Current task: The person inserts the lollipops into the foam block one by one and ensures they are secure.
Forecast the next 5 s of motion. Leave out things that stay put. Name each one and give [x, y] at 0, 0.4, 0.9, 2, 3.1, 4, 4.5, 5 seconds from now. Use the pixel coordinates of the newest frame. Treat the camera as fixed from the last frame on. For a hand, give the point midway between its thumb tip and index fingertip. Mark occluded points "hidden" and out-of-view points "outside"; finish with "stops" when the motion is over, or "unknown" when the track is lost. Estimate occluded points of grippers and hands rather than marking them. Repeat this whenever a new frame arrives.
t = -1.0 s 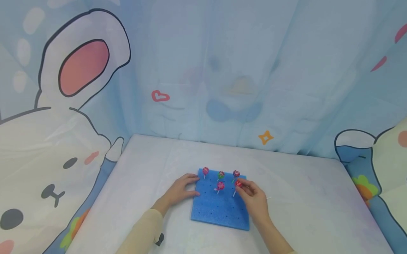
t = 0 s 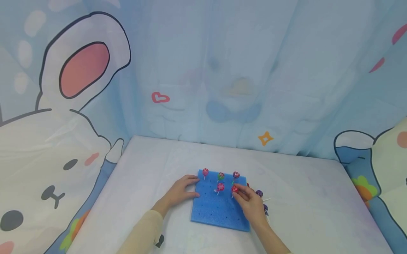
right hand: [244, 187] [245, 188] [245, 188] [257, 183] [275, 193] [274, 204] stops

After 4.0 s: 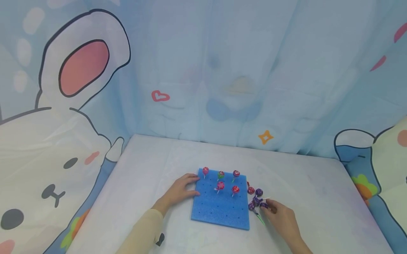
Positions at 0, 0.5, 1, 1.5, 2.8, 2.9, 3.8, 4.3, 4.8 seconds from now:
purple lollipop with white stick: [263, 206] [263, 206] [263, 206] [264, 205] [258, 187] [257, 186] [249, 182] [245, 183] [243, 186]
right hand: [274, 203] [274, 204] [273, 205] [273, 203] [270, 185] [269, 184] [260, 181] [256, 181] [254, 185]

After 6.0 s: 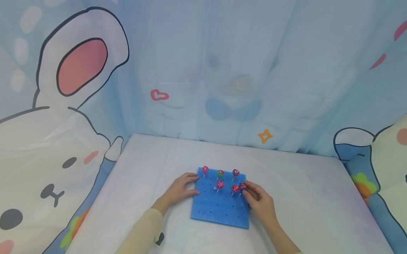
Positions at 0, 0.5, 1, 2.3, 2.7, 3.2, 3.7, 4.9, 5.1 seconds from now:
purple lollipop with white stick: [255, 200] [255, 200] [255, 200] [255, 200] [254, 200] [255, 199] [251, 195] [220, 193] [214, 193]
right hand: [255, 185] [266, 180] [275, 182] [265, 198] [264, 198] [265, 197] [261, 193] [230, 190] [224, 190]

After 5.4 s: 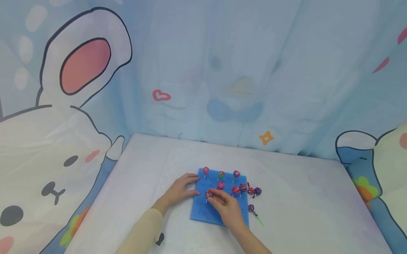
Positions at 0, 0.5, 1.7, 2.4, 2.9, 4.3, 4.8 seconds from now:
purple lollipop with green stick: [251, 208] [251, 208] [251, 208] [251, 208] [251, 208] [252, 207] [251, 194]
right hand: [219, 191] [215, 192] [214, 196] [228, 197] [263, 197] [261, 205] [261, 193]

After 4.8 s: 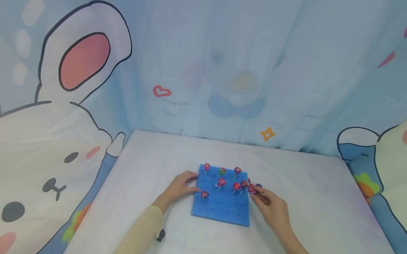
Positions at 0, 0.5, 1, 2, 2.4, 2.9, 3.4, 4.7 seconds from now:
purple lollipop with green stick: [252, 190] [241, 189] [230, 190] [220, 196] stops
right hand: [262, 189] [250, 187] [240, 188] [230, 194] [231, 194] [232, 193] [241, 189] [274, 180]

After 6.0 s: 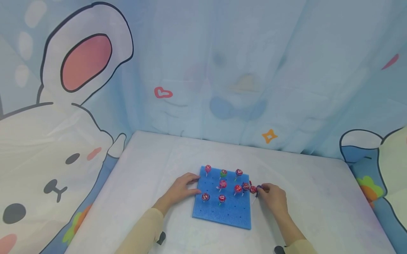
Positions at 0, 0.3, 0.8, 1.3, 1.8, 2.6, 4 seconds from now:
purple lollipop with white stick: [259, 189] [261, 189] [264, 186] [258, 187] [250, 193] [240, 196] [237, 199]
right hand: [270, 186] [272, 186] [274, 183] [270, 185] [260, 190] [249, 194] [248, 197]

